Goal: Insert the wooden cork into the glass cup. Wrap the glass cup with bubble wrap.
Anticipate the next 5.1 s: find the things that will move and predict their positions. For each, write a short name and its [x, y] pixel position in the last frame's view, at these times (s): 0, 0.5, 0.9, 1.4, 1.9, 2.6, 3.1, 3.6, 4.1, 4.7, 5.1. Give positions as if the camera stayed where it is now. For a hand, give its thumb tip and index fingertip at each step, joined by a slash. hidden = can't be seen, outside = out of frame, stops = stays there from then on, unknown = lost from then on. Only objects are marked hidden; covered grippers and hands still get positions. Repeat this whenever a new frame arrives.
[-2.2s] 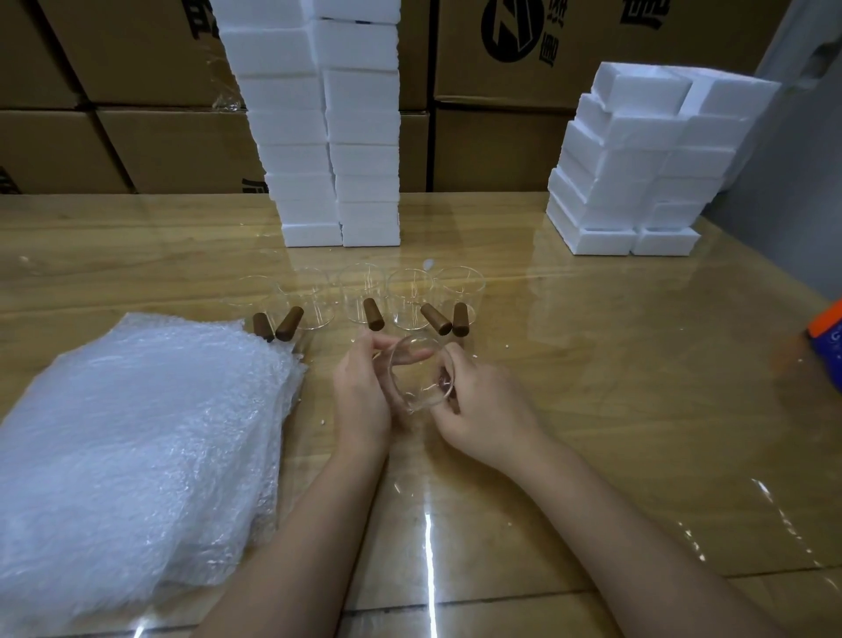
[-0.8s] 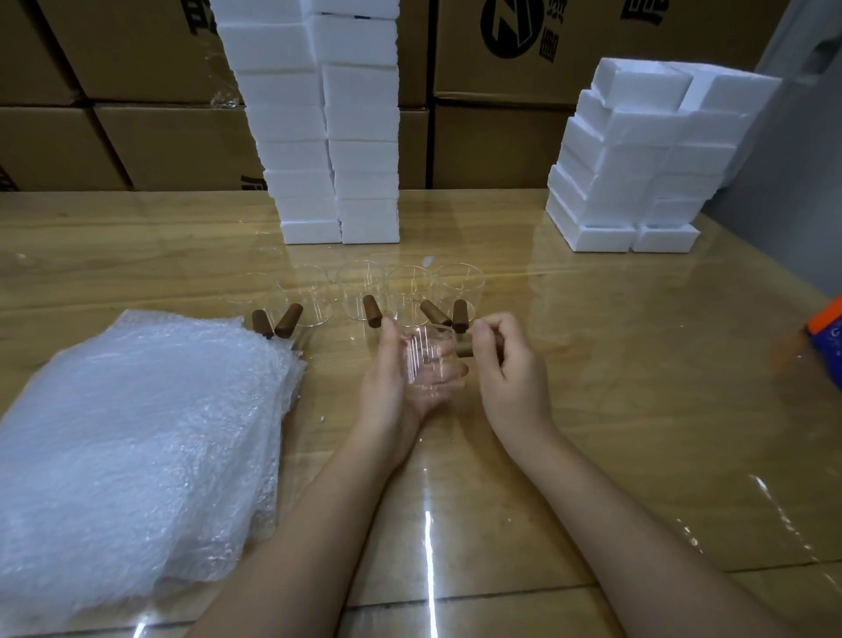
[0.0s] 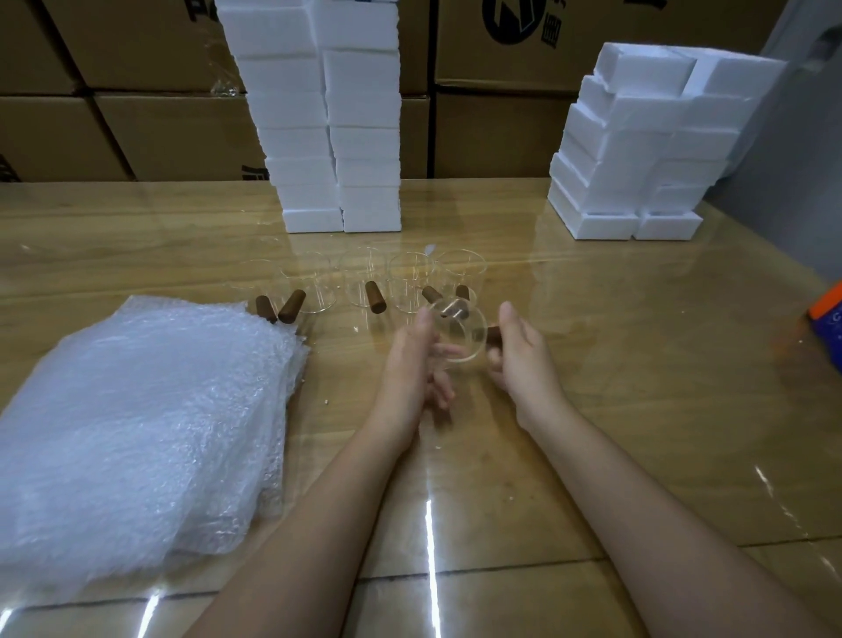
glass cup with wooden handle: [455, 332] [432, 336] [434, 349] [442, 354] stops
bubble wrap bag: [142, 424] [142, 424] [142, 424] [142, 424] [105, 434] [296, 358] [255, 356] [175, 239] [349, 284] [390, 183] [410, 276]
left hand: [427, 297]/[445, 333] [465, 360]/[419, 307] [460, 374]/[417, 321] [249, 370]/[234, 355] [209, 343]/[224, 376] [376, 360]/[356, 328] [214, 335]/[210, 336] [54, 250]/[75, 247] [275, 266]/[288, 251] [446, 186]/[442, 227] [432, 181]/[403, 228]
right hand: [501, 301]/[482, 327] [489, 324]/[466, 322] [472, 346]/[459, 341] [470, 348]/[465, 348] [480, 333]/[473, 339] [375, 335]/[384, 323] [375, 319]/[350, 307] [285, 353]/[272, 340] [414, 251]/[400, 277] [427, 204]/[444, 200] [412, 203]/[436, 226]

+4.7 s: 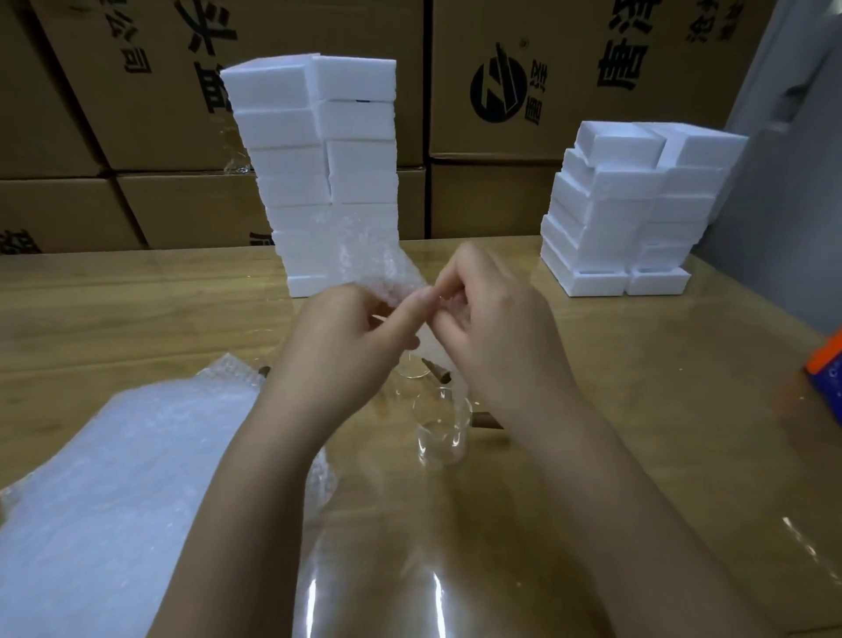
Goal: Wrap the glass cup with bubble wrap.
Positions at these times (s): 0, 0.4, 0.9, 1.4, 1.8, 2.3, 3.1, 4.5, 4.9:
glass cup with wooden handle: [442, 424] [442, 424] [442, 424] [442, 424] [442, 424] [442, 424] [496, 347] hidden hidden
bubble wrap bag: [388, 283] [406, 366] [456, 285] [403, 301] [427, 352] [417, 363] [416, 384] hidden hidden
left hand: [440, 283]/[438, 314] [427, 280]/[401, 316] [360, 276]/[380, 310] [445, 307]/[416, 288] [379, 285]/[388, 303] [383, 288]/[390, 289] [371, 289]/[374, 304] unknown
right hand: [423, 293]/[439, 293] [409, 297]/[432, 314] [518, 235]/[464, 216] [433, 271]/[424, 286] [480, 316]/[459, 296] [467, 341]/[472, 290] [534, 362]/[531, 385] unknown

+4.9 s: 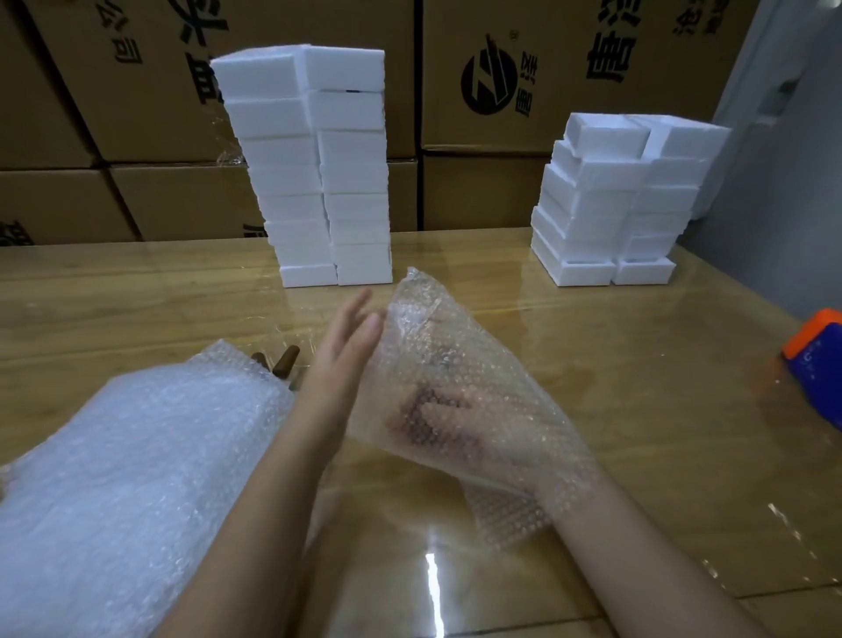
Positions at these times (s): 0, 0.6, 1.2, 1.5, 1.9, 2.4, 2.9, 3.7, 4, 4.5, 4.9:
glass cup with wooden handle: hidden [405, 395] [429, 419] [446, 421] [453, 414] [382, 394] [460, 400] [428, 395] [446, 394] [426, 387] [446, 391]
bubble wrap bag: hidden [448, 399] [464, 433] [464, 452] [462, 452] [388, 416] [460, 413] [428, 395] [446, 397] [425, 385] [446, 391]

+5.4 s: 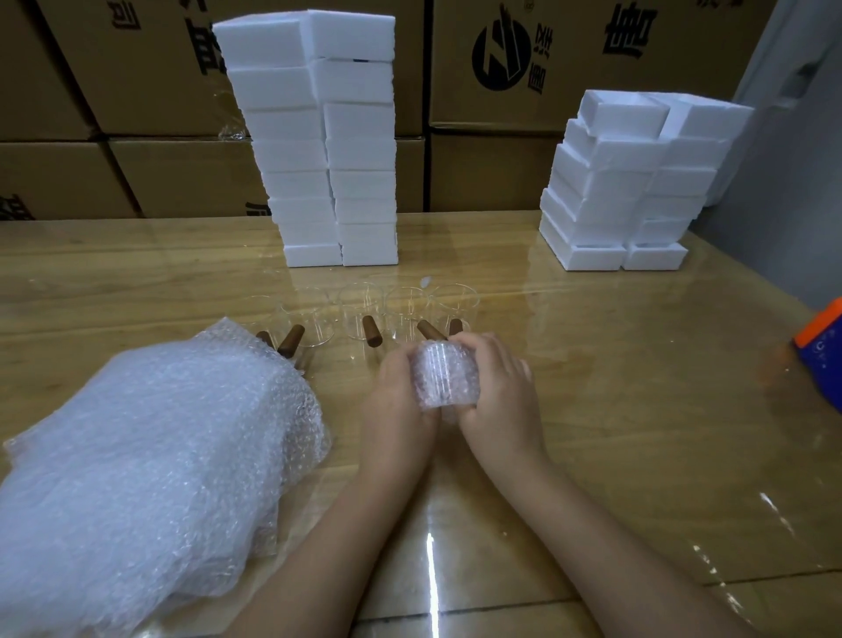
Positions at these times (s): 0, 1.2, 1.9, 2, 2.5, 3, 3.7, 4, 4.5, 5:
glass cup with wooden handle: [445, 375] [458, 408] [416, 388] [418, 392] [416, 391] [427, 399] [425, 400] [417, 393] stops
bubble wrap bag: [445, 375] [458, 408] [416, 388] [418, 392] [413, 391] [422, 400] [421, 402] [420, 394] stops
left hand: [428, 393]/[421, 345] [483, 436]/[462, 351] [457, 405]/[436, 352] [460, 412]/[442, 358] [461, 408]/[443, 358] [468, 418]/[451, 362] [461, 419]/[442, 365] [456, 406]/[431, 359] [453, 413]/[438, 370] [451, 411]/[440, 371]
right hand: [458, 391]/[449, 340] [446, 392]/[448, 404] [417, 391]/[427, 416] [412, 399]/[427, 427] [409, 399]/[410, 399] [412, 405]/[412, 403] [410, 422]/[401, 414] [453, 364]/[431, 397] [414, 413]/[429, 435] [417, 397]/[421, 411]

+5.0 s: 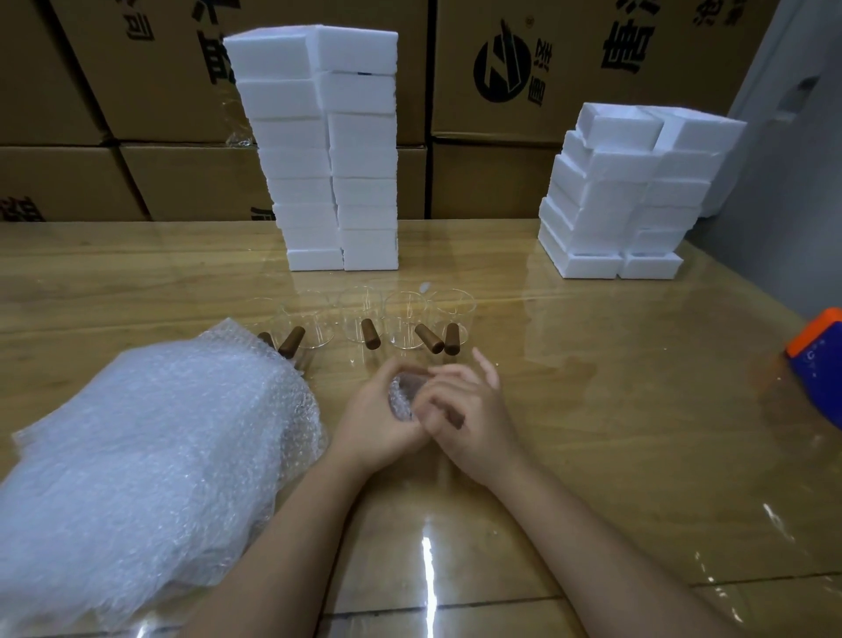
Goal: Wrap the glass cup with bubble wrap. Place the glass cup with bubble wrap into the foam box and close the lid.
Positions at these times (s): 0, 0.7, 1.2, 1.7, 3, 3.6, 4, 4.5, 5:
glass cup with wooden handle: [412, 397] [412, 406] [445, 437] [416, 405] [402, 395] [355, 369] [383, 381] [450, 372] [429, 398]
bubble wrap bag: [409, 397] [423, 409] [445, 441] [429, 408] [411, 396] [362, 369] [395, 382] [450, 374] [431, 399]
white foam box base: [620, 126] [620, 126] [620, 126] [620, 126] [575, 77] [480, 369] [474, 413] [469, 418] [469, 418]
left hand: [445, 413]/[435, 374] [440, 405]/[428, 371] [473, 443]/[463, 386] [443, 397]/[428, 362] [408, 366]/[410, 353] [340, 347]/[359, 336] [389, 363]/[390, 345] [368, 316]/[377, 301] [387, 372]/[404, 369]
right hand: [411, 398]/[415, 413] [451, 356]/[421, 374] [433, 414]/[423, 419] [469, 344]/[459, 349] [589, 113]/[611, 95] [535, 416]/[533, 401] [531, 395]/[516, 375] [492, 330]/[498, 377] [456, 356]/[466, 387]

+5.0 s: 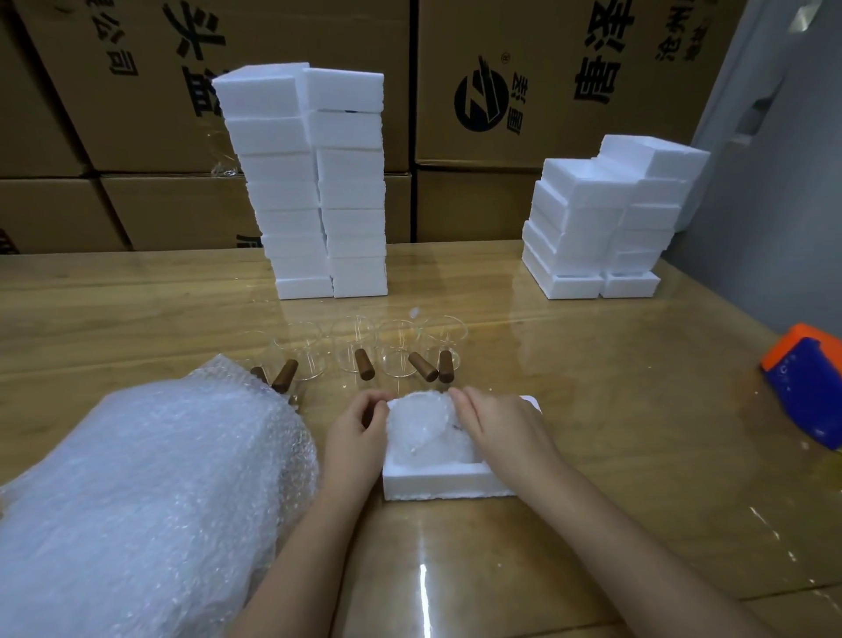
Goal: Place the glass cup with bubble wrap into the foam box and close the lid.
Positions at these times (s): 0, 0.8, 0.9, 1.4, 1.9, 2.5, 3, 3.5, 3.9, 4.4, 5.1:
white foam box base: [464, 450] [464, 450] [464, 450] [464, 450] [464, 450] [464, 450] [475, 440] [471, 428] [470, 431] [471, 429] [478, 470]
white foam box lid: [654, 157] [654, 157] [654, 157] [654, 157] [654, 157] [654, 157] [654, 157] [639, 154] [636, 152] [604, 122] [475, 408]
left hand: [383, 403]/[400, 400] [380, 405]/[399, 400] [380, 405]/[399, 400] [380, 397]/[397, 388] [435, 393]/[444, 379] [428, 388]/[426, 387] [447, 503]/[403, 375] [444, 486]/[394, 370] [435, 471]/[393, 374] [444, 489]/[397, 370] [375, 420]/[381, 395]
right hand: [452, 386]/[463, 417] [414, 445]/[430, 376] [414, 443]/[427, 378] [418, 444]/[423, 380] [464, 434]/[456, 405] [415, 464]/[433, 424] [583, 208]/[577, 204] [644, 183]/[663, 133] [641, 184]/[652, 139] [623, 157]/[649, 111] [528, 349]/[513, 364]

